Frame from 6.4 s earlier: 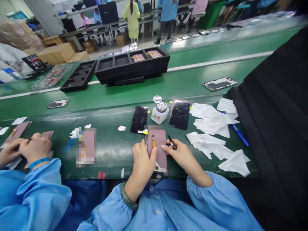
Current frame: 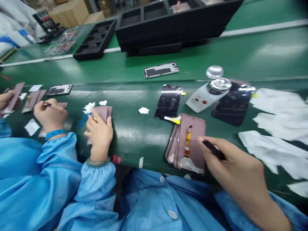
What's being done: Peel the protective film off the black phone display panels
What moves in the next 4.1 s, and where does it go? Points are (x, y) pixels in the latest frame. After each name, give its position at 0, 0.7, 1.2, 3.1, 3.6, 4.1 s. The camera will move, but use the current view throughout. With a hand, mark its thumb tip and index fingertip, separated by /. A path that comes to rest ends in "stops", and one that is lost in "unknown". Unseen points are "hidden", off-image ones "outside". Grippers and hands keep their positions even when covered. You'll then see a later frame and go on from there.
black display panel with pink back: (191, 143) (201, 138) (191, 137) (159, 190) stops
black pen-like tool: (213, 150) (234, 139) (238, 160) hidden (254, 155) hidden
left hand: (110, 115)/(90, 111) (203, 144)/(180, 116) (205, 153)/(157, 116) (153, 170)/(149, 142) (154, 172)/(154, 139) (154, 172)/(152, 140)
right hand: (199, 143)/(195, 142) (207, 134)/(212, 139) (199, 149)/(199, 145) unknown

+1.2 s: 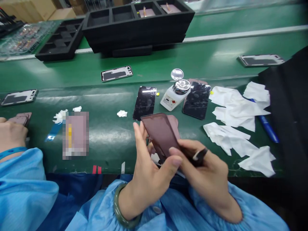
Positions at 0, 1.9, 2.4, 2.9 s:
black display panel with pink back: (163, 140) (140, 198) stops
black pen-like tool: (200, 155) hidden (214, 146) hidden
left hand: (173, 155)/(133, 121) (132, 178)/(130, 147) (133, 180)/(134, 144) (133, 181)/(132, 145)

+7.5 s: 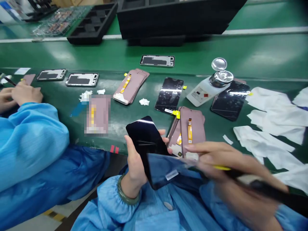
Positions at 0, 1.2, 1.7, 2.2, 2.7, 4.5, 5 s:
black display panel with pink back: (150, 151) (152, 152) (152, 151) (152, 151) (152, 150) hidden (98, 115)
black display panel with pink back: (193, 131) (193, 131) (193, 131) (193, 131) (193, 131) (192, 134) (210, 129)
black pen-like tool: hidden (185, 139) (184, 139) (183, 138) (178, 141) (205, 138) (251, 142)
clear protective film with yellow tab: hidden (161, 161) (161, 160) (159, 160) (156, 154) hidden hidden
left hand: (127, 134)/(163, 133) (134, 134)/(166, 131) (133, 133)/(166, 131) (135, 133)/(165, 130) (133, 133)/(155, 126) unknown

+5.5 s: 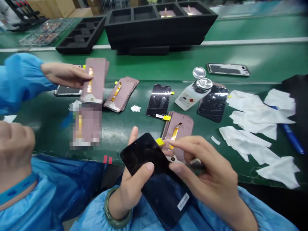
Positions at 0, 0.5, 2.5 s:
black display panel with pink back: (156, 181) (156, 189) (150, 173)
black pen-like tool: (214, 170) (189, 204) (193, 167)
left hand: (151, 159)/(132, 129) (153, 177)/(148, 145) (125, 149)/(151, 137)
right hand: (169, 158)/(165, 146) (170, 170)/(160, 173) (164, 168)/(165, 170)

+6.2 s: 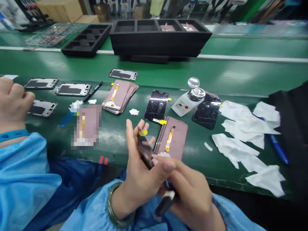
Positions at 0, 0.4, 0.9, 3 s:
black display panel with pink back: (149, 157) (144, 195) (140, 198) hidden
black pen-like tool: (193, 174) (178, 179) (181, 215) (182, 153)
left hand: (167, 158)/(129, 117) (142, 182)/(140, 140) (141, 184)/(141, 151) unknown

